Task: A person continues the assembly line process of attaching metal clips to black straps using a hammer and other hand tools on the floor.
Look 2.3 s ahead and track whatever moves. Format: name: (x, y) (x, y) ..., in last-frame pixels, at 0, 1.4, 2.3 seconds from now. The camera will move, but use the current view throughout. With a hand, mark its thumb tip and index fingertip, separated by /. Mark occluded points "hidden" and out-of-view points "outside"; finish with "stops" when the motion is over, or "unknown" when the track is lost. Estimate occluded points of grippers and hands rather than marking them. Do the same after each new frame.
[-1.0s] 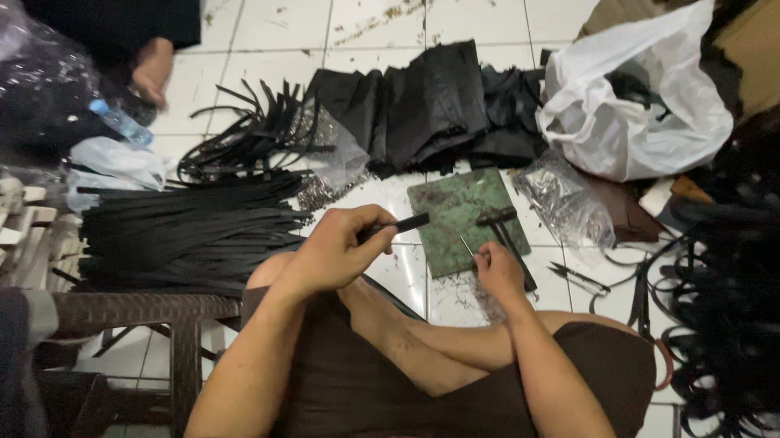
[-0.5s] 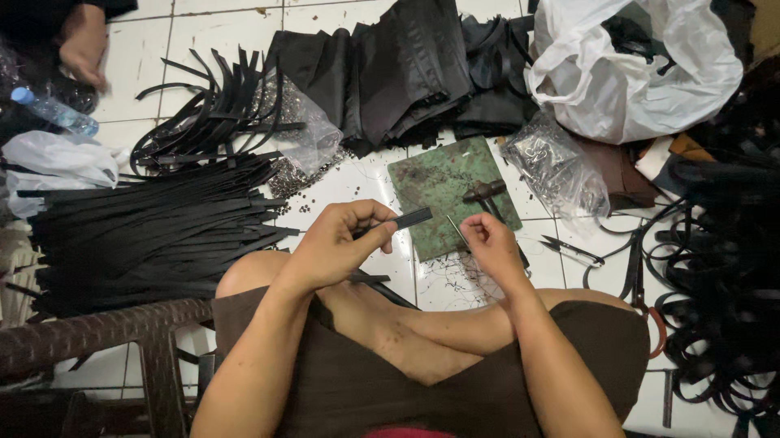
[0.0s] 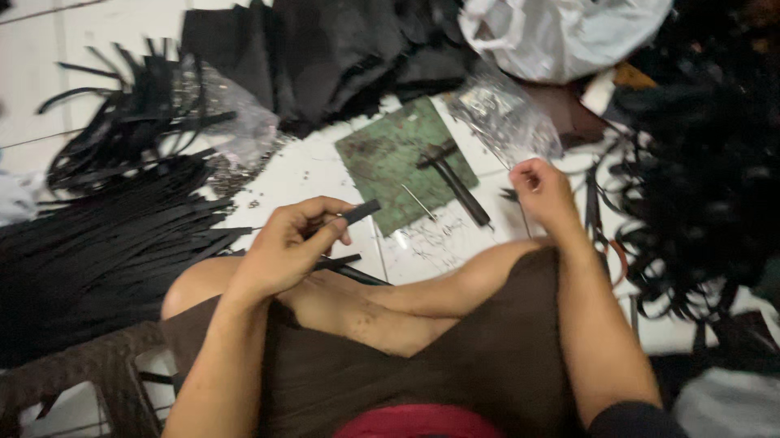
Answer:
short black strap: (353, 214) (352, 237) (380, 273)
large orange-handled scissors: (600, 235) (647, 244) (430, 348)
left hand: (340, 227)/(358, 216) (351, 240)/(354, 244) (376, 276)/(370, 281)
right hand: (516, 178)/(515, 175) (640, 264)/(660, 236) (451, 369)/(417, 334)

